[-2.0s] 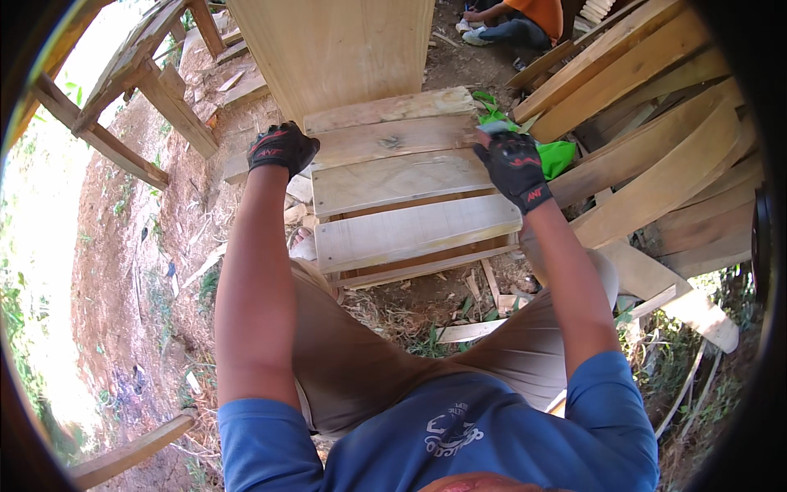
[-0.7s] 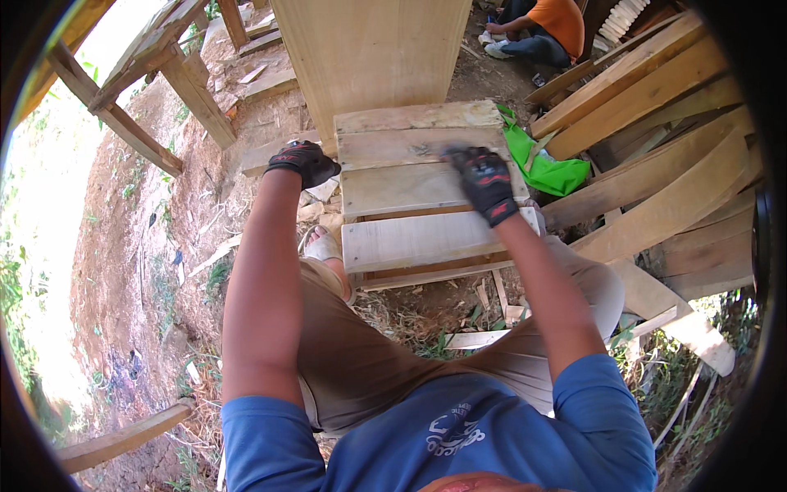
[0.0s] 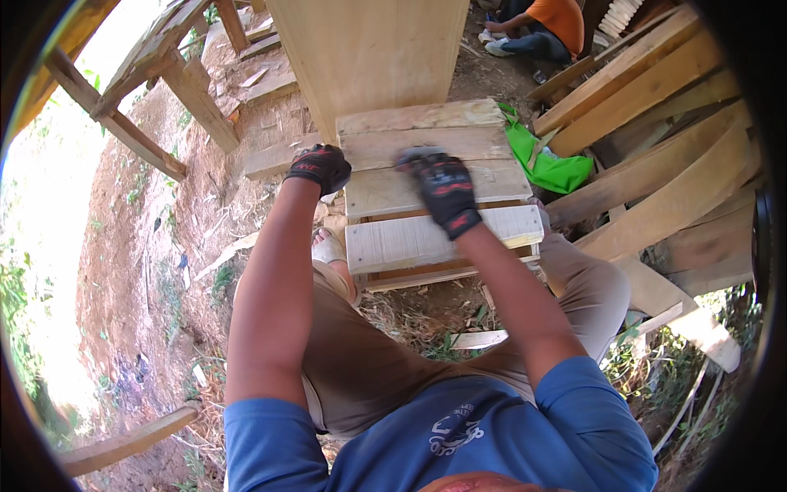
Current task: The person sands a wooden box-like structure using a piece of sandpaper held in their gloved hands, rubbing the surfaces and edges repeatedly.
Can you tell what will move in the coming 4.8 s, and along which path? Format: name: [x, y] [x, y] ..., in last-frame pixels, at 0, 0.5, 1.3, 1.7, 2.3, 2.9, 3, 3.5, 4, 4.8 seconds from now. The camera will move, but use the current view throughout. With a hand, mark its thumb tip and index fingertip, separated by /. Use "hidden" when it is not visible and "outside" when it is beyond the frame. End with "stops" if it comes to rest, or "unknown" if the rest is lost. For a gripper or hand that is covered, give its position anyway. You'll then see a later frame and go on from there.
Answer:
reddish-brown sandpaper: [418, 155] [407, 156] [501, 155] [388, 155] [496, 142] [381, 149] [373, 150] [496, 150] [367, 159] [539, 228]
left hand: [340, 169]/[332, 168] [342, 164]/[333, 163] [339, 149]/[334, 141] [332, 153]/[327, 142] [340, 151]/[332, 141] [342, 157]/[331, 151] [339, 157]/[330, 151] [338, 158]/[334, 152] [333, 157]/[332, 151] [340, 119]/[325, 109]
right hand: [418, 172]/[411, 168] [400, 175]/[398, 166] [497, 166]/[497, 162] [401, 169]/[388, 158] [494, 154]/[494, 151] [371, 174]/[376, 169] [366, 175]/[370, 173] [487, 158]/[490, 156] [374, 172]/[373, 169] [538, 235]/[534, 226]

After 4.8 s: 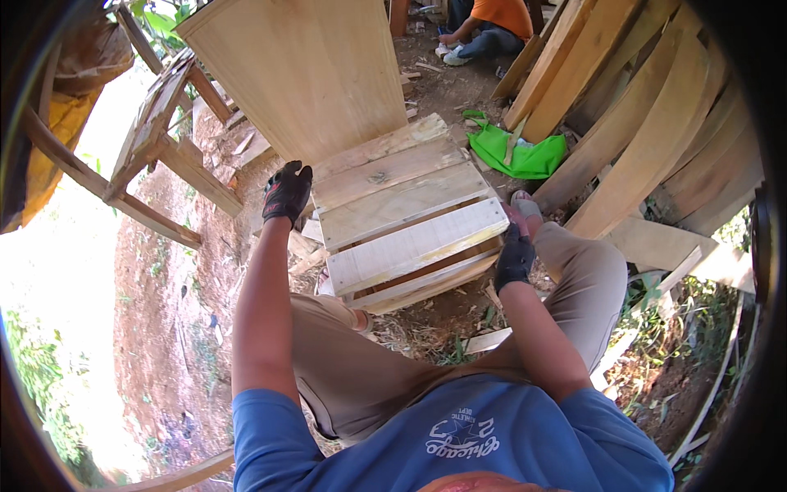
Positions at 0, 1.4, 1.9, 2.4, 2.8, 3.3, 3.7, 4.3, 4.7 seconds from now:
slatted wooden crate: [403, 207] [410, 213] [416, 218] [427, 206] [433, 196] [437, 192] [433, 194] [444, 195] [432, 205]
reddish-brown sandpaper: [514, 219] [500, 167] [515, 185] [490, 123] [505, 111] [517, 170] [474, 171] [430, 176] [419, 189]
left hand: [309, 170]/[297, 163] [330, 251]/[337, 266] [381, 279]/[389, 285] [500, 266]/[492, 269] [518, 246]/[514, 230] [497, 290]/[484, 281] [401, 212]/[386, 213] [361, 197]/[342, 218] [375, 235]/[372, 272]
right hand: [514, 226]/[510, 218] [509, 158]/[513, 166] [526, 184]/[517, 182] [496, 117]/[487, 119] [514, 103]/[517, 103] [524, 183]/[521, 178] [480, 186]/[475, 177] [416, 194]/[413, 186] [423, 201]/[412, 198]

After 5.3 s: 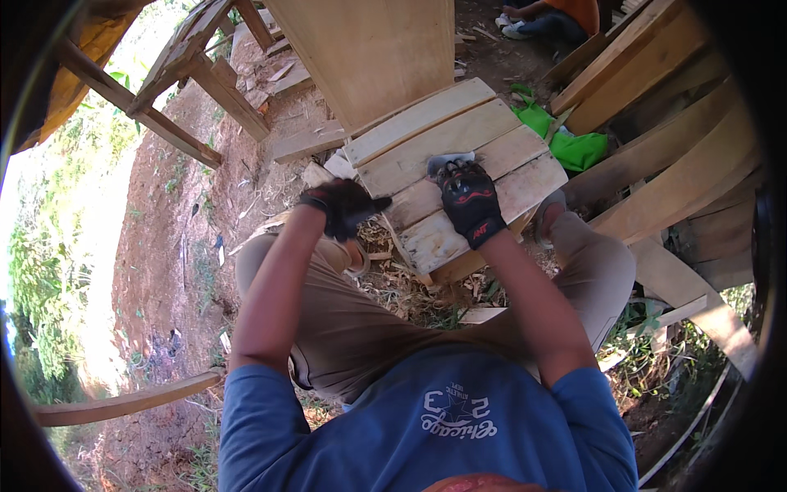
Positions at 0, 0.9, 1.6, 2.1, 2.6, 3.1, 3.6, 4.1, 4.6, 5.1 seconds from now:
reddish-brown sandpaper: [449, 162] [499, 104] [465, 172] [467, 184] [471, 182] [508, 131] [501, 139] [492, 148] [522, 154] [518, 154]
left hand: [391, 196]/[357, 220] [356, 165]/[345, 160] [434, 163]/[441, 153] [442, 176]/[442, 152] [452, 185]/[422, 158] [406, 173]/[388, 152] [377, 177]/[367, 157] [368, 184]/[356, 169] [385, 164]/[380, 160] [430, 164]/[397, 134]
right hand: [444, 185]/[440, 174] [502, 119]/[513, 122] [476, 160]/[471, 151] [474, 169]/[467, 157] [465, 186]/[460, 157] [500, 145]/[508, 147] [487, 148]/[497, 149] [475, 153]/[486, 159] [507, 154]/[518, 161] [508, 141]/[517, 150]

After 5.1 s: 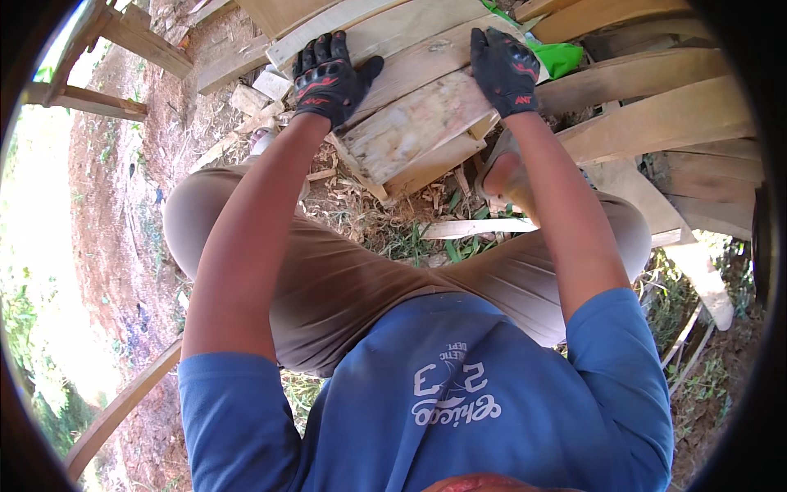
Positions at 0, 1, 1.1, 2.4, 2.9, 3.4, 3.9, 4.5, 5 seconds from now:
slatted wooden crate: [412, 80] [411, 95] [411, 91] [400, 68] [399, 66] [403, 68] [400, 78] [409, 77] [402, 64]
reddish-brown sandpaper: [490, 50] [481, 49] [479, 50] [411, 65] [368, 78] [371, 78] [482, 31] [460, 39] [355, 86]
left hand: [378, 60]/[334, 31] [379, 70]/[343, 33] [380, 70]/[344, 33] [321, 64]/[282, 47] [324, 69]/[286, 44] [326, 70]/[292, 44] [331, 62]/[294, 38] [327, 63]/[293, 36] [321, 68]/[288, 40]
right hand: [477, 35]/[487, 46] [463, 60]/[470, 61] [460, 61]/[468, 62] [398, 82]/[406, 83] [359, 101]/[363, 98] [360, 99]/[364, 98] [465, 32]/[472, 40] [442, 44]/[451, 48] [340, 108]/[343, 109]

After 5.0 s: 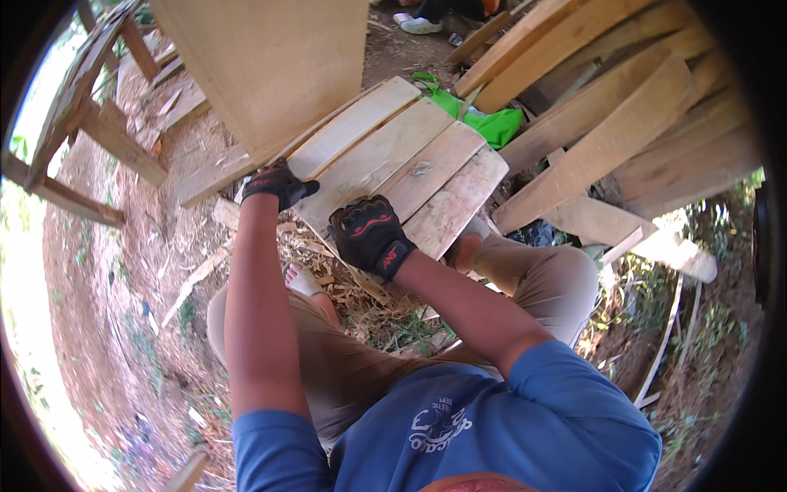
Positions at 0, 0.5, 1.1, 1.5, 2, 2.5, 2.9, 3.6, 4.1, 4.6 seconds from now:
reddish-brown sandpaper: [357, 204] [407, 159] [466, 122] [380, 190] [470, 132] [429, 205] [415, 215] [418, 190] [411, 215] [429, 203]
left hand: [319, 187]/[280, 156] [315, 187]/[275, 154] [315, 181]/[277, 152] [315, 185]/[279, 159] [317, 184]/[279, 153] [312, 186]/[276, 158] [311, 183]/[275, 152] [335, 198]/[278, 154] stops
right hand: [347, 226]/[348, 226] [395, 168]/[395, 172] [446, 125]/[453, 128] [371, 209]/[371, 207] [456, 130]/[459, 137] [413, 223]/[419, 220] [415, 225]/[419, 220] [406, 217]/[409, 212] [398, 244]/[400, 233] [423, 220]/[424, 213]

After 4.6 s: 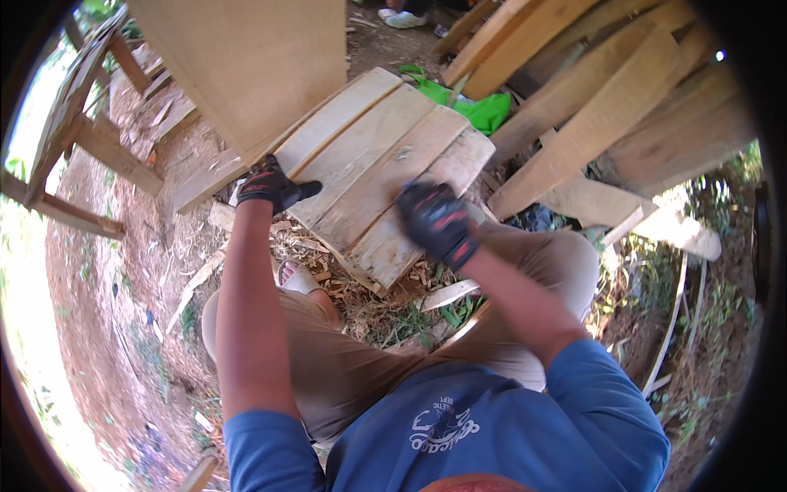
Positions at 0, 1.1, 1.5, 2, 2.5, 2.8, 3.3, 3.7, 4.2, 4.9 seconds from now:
reddish-brown sandpaper: [418, 189] [422, 209] [533, 164] [490, 168] [465, 197] [460, 187] [444, 182] [481, 172] [462, 172] [361, 247]
left hand: [319, 189]/[265, 155] [312, 182]/[264, 148] [341, 166]/[306, 140] [448, 192]/[465, 158] [443, 210]/[464, 187] [448, 210]/[463, 188] [443, 219]/[453, 191] [351, 154]/[360, 139] [346, 173]/[320, 141] [358, 178]/[326, 142]
right hand: [413, 207]/[413, 199] [423, 223]/[424, 213] [550, 140]/[534, 133] [499, 135]/[470, 133] [462, 161]/[463, 189] [457, 159]/[453, 192] [436, 184]/[434, 195] [479, 184]/[476, 175] [451, 190]/[453, 186] [350, 272]/[360, 262]

